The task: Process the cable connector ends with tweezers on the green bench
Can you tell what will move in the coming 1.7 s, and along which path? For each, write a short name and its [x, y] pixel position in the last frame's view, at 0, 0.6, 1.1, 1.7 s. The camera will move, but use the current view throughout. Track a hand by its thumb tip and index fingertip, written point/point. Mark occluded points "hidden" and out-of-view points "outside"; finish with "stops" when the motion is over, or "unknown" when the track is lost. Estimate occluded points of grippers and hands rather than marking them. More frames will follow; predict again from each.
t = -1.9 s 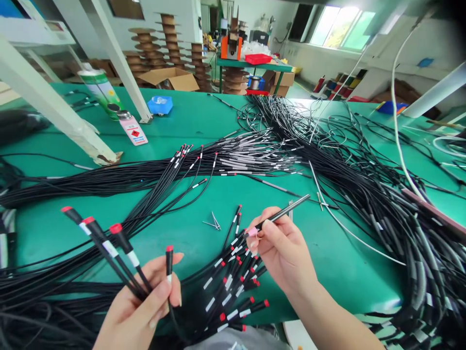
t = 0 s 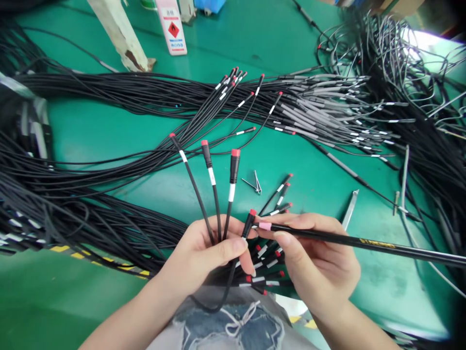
black pen with pink tip: [357, 242] [365, 251] [373, 252] [383, 260]
right hand: [276, 237]/[292, 224] [274, 239]/[291, 230] [278, 239]/[297, 230] [279, 240]/[297, 234]

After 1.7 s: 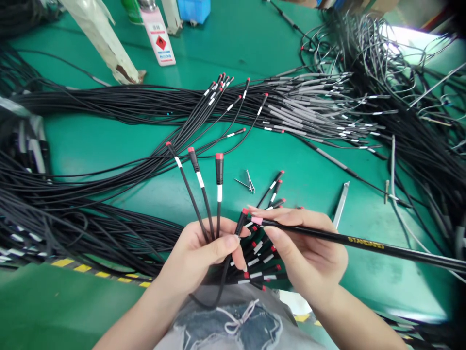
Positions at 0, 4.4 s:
small bunch of black cables with red-capped connectors: [213, 227] [197, 231]
left hand: [241, 236]/[247, 235] [231, 237]/[231, 225]

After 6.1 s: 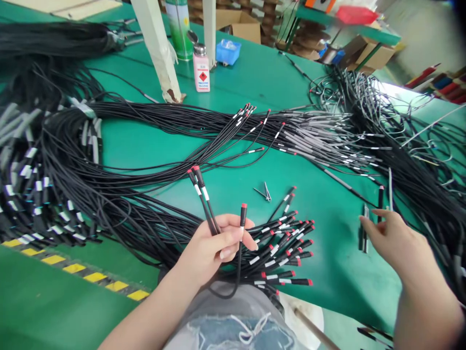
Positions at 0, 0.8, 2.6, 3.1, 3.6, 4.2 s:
small bunch of black cables with red-capped connectors: [215, 226] [247, 213] hidden [266, 230] [249, 222] [250, 221]
small metal nail clipper: [264, 193] [282, 182] [321, 205] [302, 204] [308, 209] [291, 224]
left hand: [248, 230]/[252, 226] [266, 211]/[260, 210] unknown
right hand: [359, 217]/[362, 213] [276, 186]/[274, 192] [331, 210]/[301, 218] [299, 206]/[292, 222] [308, 218]/[326, 187] [289, 237]/[311, 217]

